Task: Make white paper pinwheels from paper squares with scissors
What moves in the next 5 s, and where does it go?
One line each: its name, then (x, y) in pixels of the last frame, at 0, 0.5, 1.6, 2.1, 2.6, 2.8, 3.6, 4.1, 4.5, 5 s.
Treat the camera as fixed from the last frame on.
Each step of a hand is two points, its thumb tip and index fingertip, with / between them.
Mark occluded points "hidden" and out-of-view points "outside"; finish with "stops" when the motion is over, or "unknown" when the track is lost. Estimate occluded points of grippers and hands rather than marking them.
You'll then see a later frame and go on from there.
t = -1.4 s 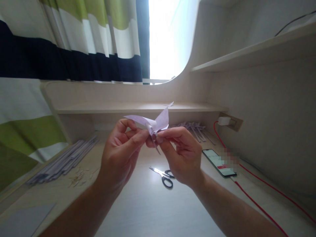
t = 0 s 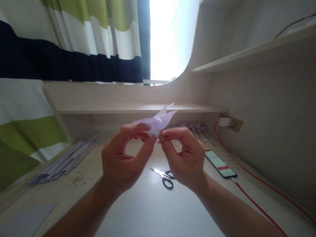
white paper pinwheel: (157, 124) (157, 123) (149, 128) (156, 127) (158, 129) (160, 129) (161, 137) (163, 141) (160, 142) (159, 141)
left hand: (154, 142)/(152, 126) (150, 146)/(155, 128) (142, 127)/(143, 118) (147, 127)/(148, 122) (149, 130)/(151, 125) (152, 134)/(155, 127) (157, 149)/(162, 137) (157, 150)/(162, 143) (156, 147)/(157, 143) (158, 147)/(154, 145)
right hand: (162, 139)/(161, 137) (164, 136)/(167, 132) (159, 140)/(160, 137) (161, 138)/(161, 135) (160, 141)/(159, 136) (158, 143)/(161, 136) (165, 146)/(164, 135) (171, 146)/(164, 142) (169, 147)/(164, 142) (164, 147)/(163, 139)

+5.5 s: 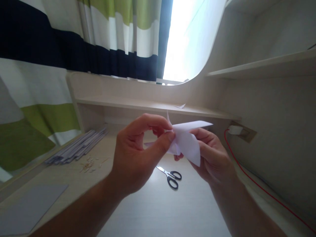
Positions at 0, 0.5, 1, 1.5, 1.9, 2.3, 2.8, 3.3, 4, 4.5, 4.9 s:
white paper pinwheel: (180, 136) (181, 137) (184, 136) (182, 134) (180, 133) (180, 133) (180, 132) (176, 129) stops
left hand: (175, 135)/(175, 131) (177, 140)/(183, 136) (178, 142)/(186, 133) (177, 138)/(182, 131) (175, 134)/(174, 130) (175, 135)/(175, 133) (178, 136)/(175, 134) (174, 133)/(173, 132) (174, 132)/(175, 130) (175, 135)/(177, 133) (174, 135)/(176, 133)
right hand: (188, 140)/(185, 137) (186, 138)/(183, 135) (188, 138)/(186, 136) (184, 138)/(185, 134) (177, 144)/(183, 137) (180, 140)/(185, 135) (181, 137)/(184, 135) (180, 137)/(187, 132) (178, 135)/(178, 136) (181, 134)/(178, 140) (181, 134)/(178, 144)

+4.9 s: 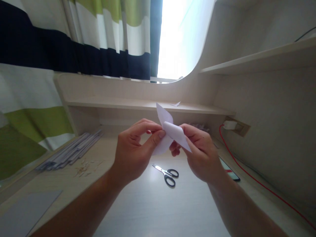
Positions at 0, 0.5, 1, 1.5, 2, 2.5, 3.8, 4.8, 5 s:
white paper pinwheel: (168, 128) (169, 129) (167, 132) (169, 131) (169, 129) (169, 131) (174, 133) (173, 135) (172, 133)
left hand: (165, 134)/(167, 131) (165, 130)/(169, 128) (161, 129)/(164, 124) (162, 128)/(163, 126) (165, 128)/(164, 127) (162, 131)/(164, 127) (165, 135)/(171, 129) (165, 140)/(171, 132) (166, 138)/(169, 132)
right hand: (172, 132)/(170, 142) (174, 130)/(170, 136) (172, 134)/(167, 135) (175, 138)/(173, 140) (173, 140)/(173, 141) (175, 141)/(175, 143) (177, 139)/(172, 138) (178, 138)/(165, 141) (177, 137)/(165, 145)

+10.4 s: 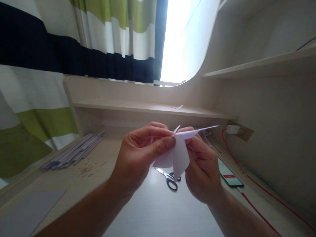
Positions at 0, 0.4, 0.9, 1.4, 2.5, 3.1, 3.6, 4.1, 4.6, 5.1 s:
white paper pinwheel: (178, 141) (178, 141) (172, 139) (169, 141) (167, 143) (167, 142) (167, 143) (168, 148) (166, 142) (154, 168)
left hand: (177, 142)/(175, 136) (177, 144)/(177, 136) (167, 141)/(172, 135) (164, 141)/(169, 139) (165, 145)/(166, 149) (162, 143)/(165, 145) (162, 144)/(165, 148) (164, 149)/(167, 154) (166, 145)/(168, 149) (155, 173)/(151, 172)
right hand: (175, 150)/(170, 155) (176, 147)/(169, 147) (174, 146)/(169, 146) (173, 146)/(171, 148) (173, 150)/(172, 155) (172, 148)/(172, 153) (171, 150)/(173, 157) (170, 152)/(168, 158) (168, 145)/(169, 151) (166, 166)/(165, 165)

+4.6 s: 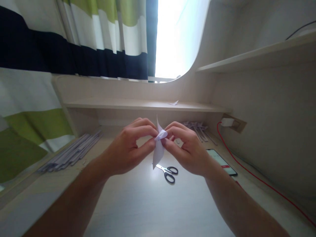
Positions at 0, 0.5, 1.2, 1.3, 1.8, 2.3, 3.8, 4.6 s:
white paper pinwheel: (160, 138) (150, 164) (158, 177) (158, 178) (157, 177) (157, 178) (158, 179) (191, 109)
rolled white paper stick: hidden hidden hidden hidden hidden hidden (83, 134) (88, 112)
left hand: (159, 140)/(162, 144) (151, 168)/(148, 168) (159, 181)/(159, 184) (159, 181)/(158, 185) (157, 180)/(156, 186) (156, 181)/(153, 187) (87, 137)/(82, 135) (111, 105)/(105, 106)
right hand: (162, 140)/(163, 146) (162, 161)/(161, 160) (162, 179)/(163, 183) (162, 180)/(162, 183) (161, 180)/(161, 183) (160, 181)/(158, 184) (159, 179)/(158, 182) (200, 108)/(188, 111)

